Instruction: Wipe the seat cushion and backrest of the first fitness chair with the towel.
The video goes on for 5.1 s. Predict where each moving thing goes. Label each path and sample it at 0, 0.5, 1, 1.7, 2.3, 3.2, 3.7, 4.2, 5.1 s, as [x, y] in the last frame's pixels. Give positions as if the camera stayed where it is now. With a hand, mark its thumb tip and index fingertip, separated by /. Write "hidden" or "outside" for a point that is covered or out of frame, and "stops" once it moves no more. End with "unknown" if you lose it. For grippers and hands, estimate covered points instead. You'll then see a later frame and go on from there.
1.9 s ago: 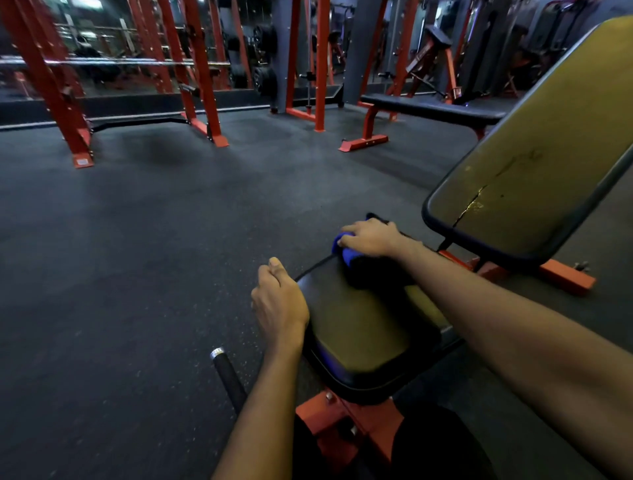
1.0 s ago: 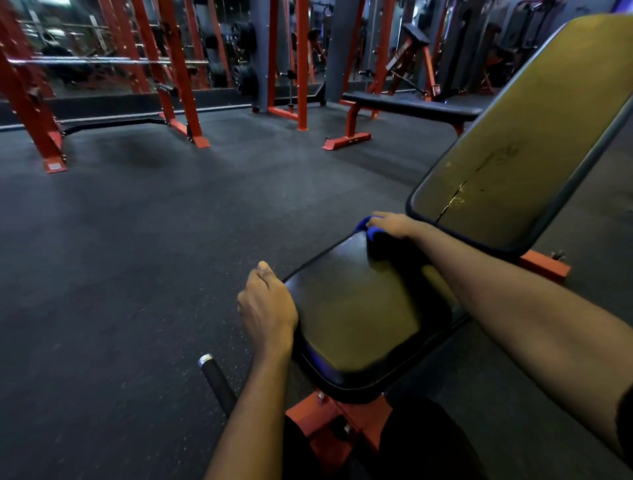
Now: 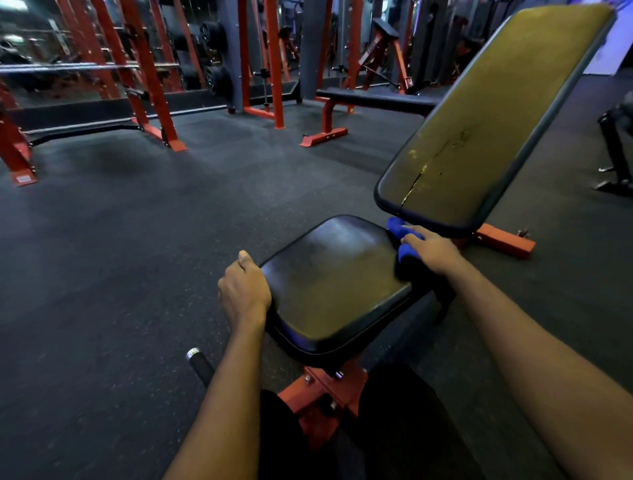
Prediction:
blue and black towel: [415, 252] [424, 276] [402, 293] [414, 284] [425, 264] [372, 232] [357, 227] [344, 228] [283, 277]
left hand: [238, 251]/[244, 267] [250, 254]/[251, 269] [251, 256]/[248, 269] [253, 257]/[249, 269] [249, 253]/[248, 266] [246, 252]/[264, 276] [245, 251]/[264, 272] [245, 253]/[265, 278] [191, 272]/[212, 297]
right hand: [404, 238]/[401, 229] [417, 259]/[437, 248] [399, 274]/[432, 263] [416, 260]/[437, 248] [408, 236]/[404, 231] [358, 210]/[361, 213] [333, 208]/[337, 217] [323, 216]/[321, 221] [252, 270]/[249, 264]

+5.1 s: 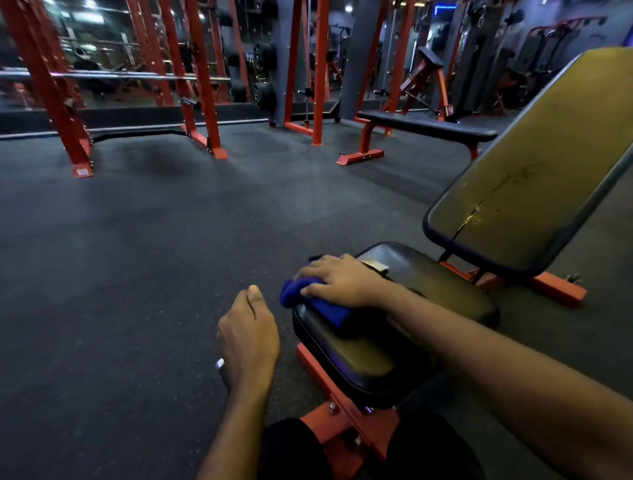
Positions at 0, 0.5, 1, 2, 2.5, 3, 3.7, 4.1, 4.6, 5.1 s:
blue and black towel: [331, 300] [309, 319] [322, 332] [425, 307] [391, 295] [415, 212] outside outside outside outside
left hand: [247, 286]/[264, 313] [213, 288]/[233, 313] [227, 297]/[247, 322] [296, 299]/[303, 315] [292, 272]/[296, 296] [369, 168]/[378, 192] outside outside outside outside
right hand: [302, 289]/[297, 282] [260, 319]/[280, 307] [293, 362]/[281, 325] [400, 293]/[403, 272] [372, 279]/[363, 261] [410, 203]/[414, 173] outside outside outside outside

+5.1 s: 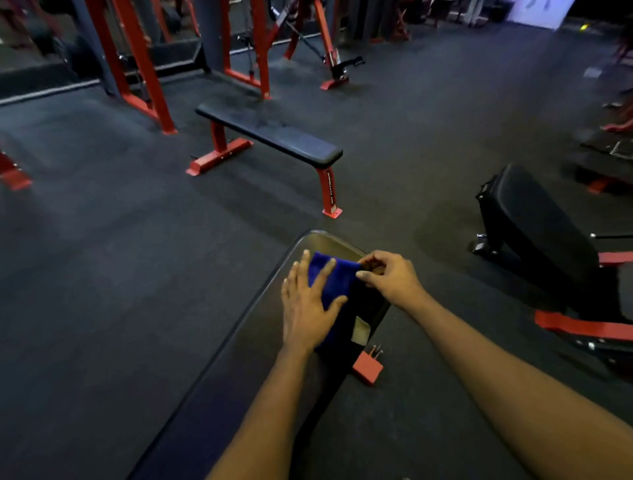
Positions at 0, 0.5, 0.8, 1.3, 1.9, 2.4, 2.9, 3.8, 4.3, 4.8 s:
blue and black towel: [334, 299] [348, 308] [349, 291] [349, 286] [336, 265] [335, 269] [336, 271] [339, 286] [332, 291] [321, 293]
left hand: [343, 298]/[331, 260] [368, 283]/[336, 269] [363, 256]/[332, 250] [359, 252]/[328, 250] [353, 233]/[326, 227] [349, 237]/[321, 233] [352, 244]/[330, 231] [359, 267]/[335, 250] [351, 268]/[326, 254] [338, 268]/[311, 258]
right hand: [358, 277]/[360, 271] [374, 259]/[363, 253] [377, 255]/[364, 251] [375, 256]/[363, 252] [375, 255]/[363, 253] [376, 257]/[365, 254] [367, 252]/[360, 257] [360, 241]/[353, 250] stops

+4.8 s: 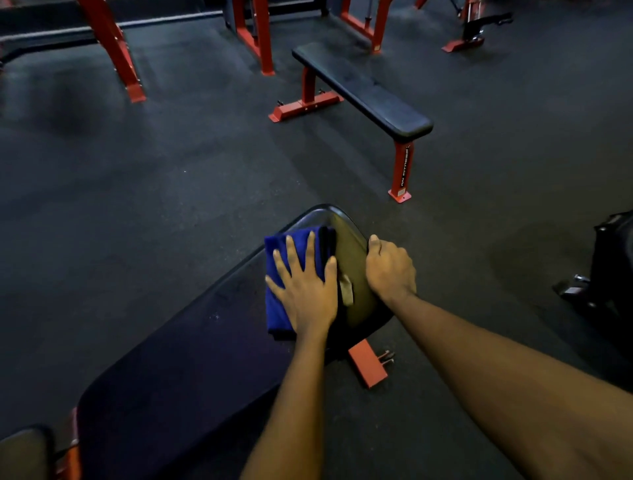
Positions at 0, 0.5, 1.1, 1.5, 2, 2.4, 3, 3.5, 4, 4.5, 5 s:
blue and black towel: [302, 282] [302, 274] [350, 311] [304, 309] [287, 319] [299, 345] [282, 339] [264, 323] [272, 278] [299, 271] [233, 333]
left hand: [332, 260]/[307, 237] [330, 248]/[303, 227] [386, 288]/[357, 259] [323, 275]/[296, 257] [303, 290]/[277, 272] [326, 323]/[297, 299] [313, 319]/[287, 295] [291, 302]/[265, 282] [297, 257]/[281, 234] [329, 260]/[317, 229] [254, 305]/[230, 291]
right hand: [376, 234]/[372, 250] [380, 231]/[362, 248] [391, 254]/[366, 267] [394, 243]/[384, 249] [383, 251]/[383, 260] [385, 254]/[386, 262] [383, 254]/[385, 264] stops

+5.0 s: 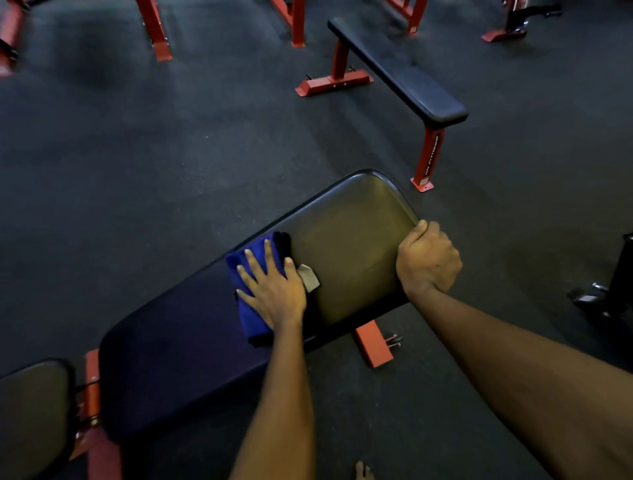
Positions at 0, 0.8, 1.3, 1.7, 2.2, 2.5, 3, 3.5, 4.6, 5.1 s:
blue and black towel: [265, 287] [303, 323] [270, 337] [226, 351] [241, 346] [255, 304] [235, 283] [196, 305] [196, 335] [242, 359]
left hand: [289, 262]/[265, 246] [317, 284]/[283, 281] [279, 305]/[249, 297] [238, 332]/[211, 318] [251, 326]/[227, 308] [271, 277]/[247, 257] [251, 257]/[230, 243] [212, 277]/[192, 268] [214, 314]/[190, 296] [253, 325]/[221, 327]
right hand: [427, 224]/[428, 235] [413, 225]/[421, 213] [395, 237]/[401, 225] [315, 283]/[316, 268] [312, 286]/[317, 266] [315, 284]/[320, 265] [318, 282]/[323, 264] [315, 282]/[320, 264] [314, 285]/[319, 267] [313, 293]/[313, 275]

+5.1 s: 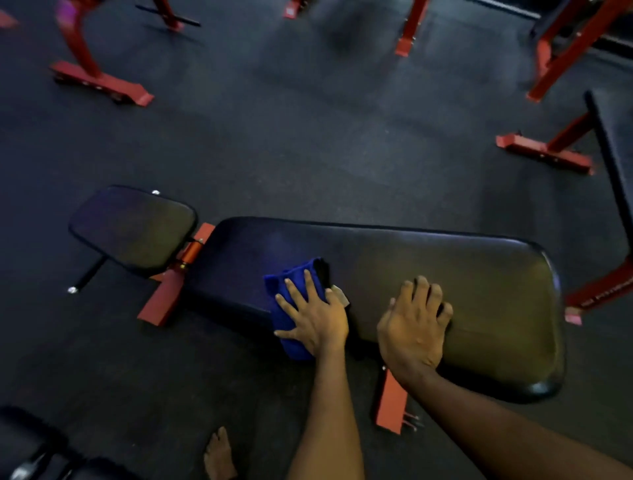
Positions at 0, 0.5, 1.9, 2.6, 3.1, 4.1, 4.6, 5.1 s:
blue and black towel: [301, 308] [241, 289] [222, 285] [228, 292] [320, 267] [315, 257] [315, 253] [303, 238]
left hand: [327, 291]/[304, 272] [256, 270]/[241, 259] [234, 270]/[221, 259] [243, 282]/[232, 267] [350, 266]/[349, 238] [274, 246]/[282, 249] unknown
right hand: [396, 307]/[407, 293] [332, 303]/[326, 280] [331, 305]/[325, 282] [330, 300]/[326, 278] [371, 297]/[371, 282] [358, 278]/[362, 269] [281, 251]/[289, 221] [271, 242]/[268, 220]

